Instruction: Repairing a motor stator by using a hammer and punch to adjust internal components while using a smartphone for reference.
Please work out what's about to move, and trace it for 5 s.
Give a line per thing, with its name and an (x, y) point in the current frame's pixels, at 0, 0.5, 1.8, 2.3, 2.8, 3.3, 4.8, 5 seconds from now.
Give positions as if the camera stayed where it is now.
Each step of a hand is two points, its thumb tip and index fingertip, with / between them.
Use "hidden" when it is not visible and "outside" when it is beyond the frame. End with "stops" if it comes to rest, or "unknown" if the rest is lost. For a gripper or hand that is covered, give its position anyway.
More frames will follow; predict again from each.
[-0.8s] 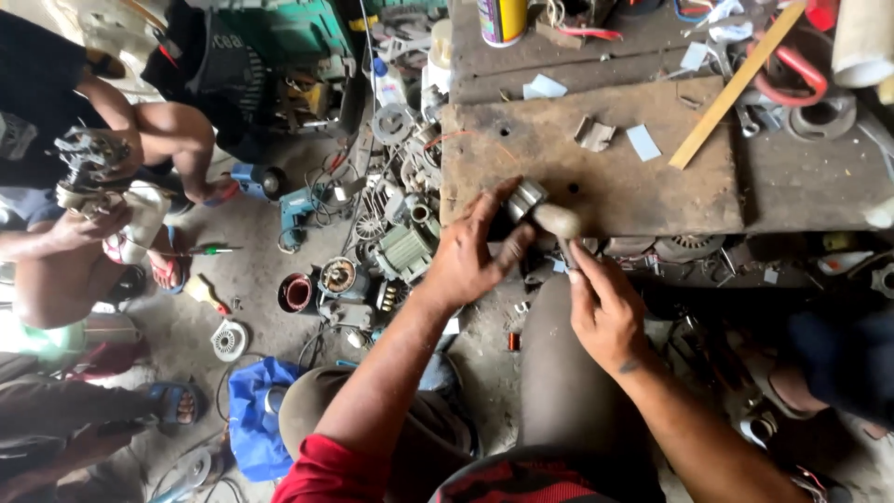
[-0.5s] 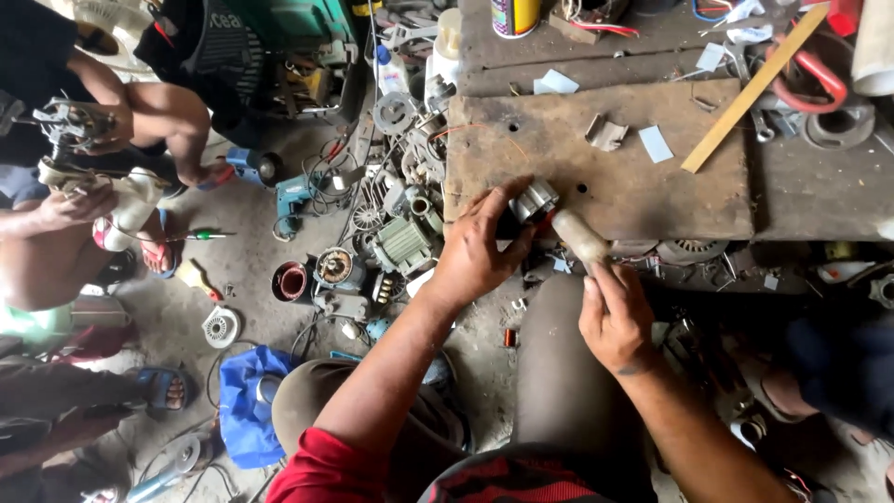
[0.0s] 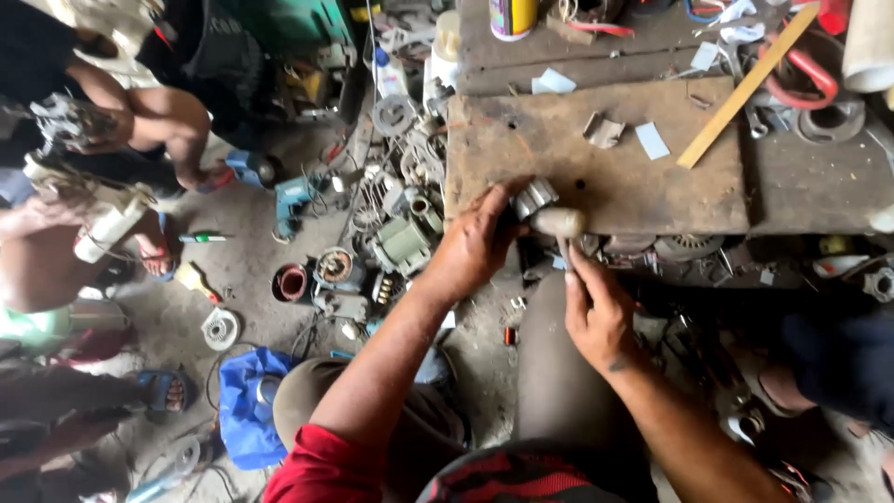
metal motor stator with copper winding: (534, 198) (528, 204) (538, 208) (540, 217) (542, 209) (544, 213) (529, 298) (526, 291)
hammer with black grip: (567, 249) (690, 194) stops
left hand: (530, 227)/(527, 174) (527, 232)/(525, 197) (530, 235)/(532, 198) (535, 244)/(540, 198) (530, 237)/(530, 193) (533, 234)/(529, 192) (505, 318)/(511, 310) (503, 316)/(509, 302)
right hand: (571, 267)/(570, 243) (545, 234)/(543, 223) (532, 236)/(544, 231) (549, 252)/(553, 178) (549, 242)/(538, 177) (542, 238)/(544, 189) (553, 327)/(511, 275) (548, 320)/(511, 273)

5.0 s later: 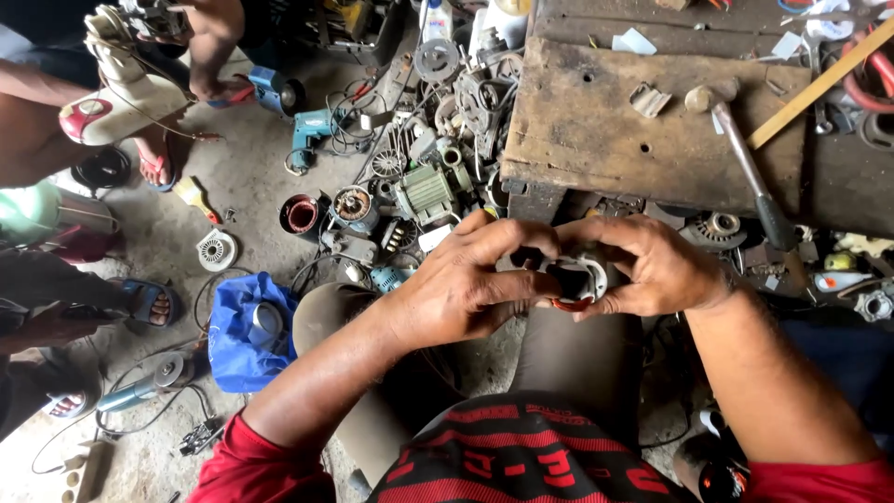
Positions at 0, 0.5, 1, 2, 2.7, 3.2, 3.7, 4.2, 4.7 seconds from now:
metal motor stator with copper winding: (574, 279) (564, 263) (534, 233) (538, 213) (550, 202) (564, 233) (556, 232) (568, 224) (566, 229)
left hand: (550, 302)/(562, 288) (510, 282)/(525, 251) (539, 256)/(532, 240) (545, 229)/(534, 219) (529, 199)/(528, 203) (534, 204)/(539, 222) (538, 225)/(524, 213) (532, 224)/(524, 210) (525, 252)/(520, 235)
right hand: (582, 314)/(557, 257) (551, 304)/(567, 221) (562, 262)/(556, 257) (557, 237)/(556, 246) (570, 217)/(569, 217) (538, 263)/(566, 191) (522, 244)/(556, 197) (530, 236)/(570, 191) (522, 241)/(562, 198)

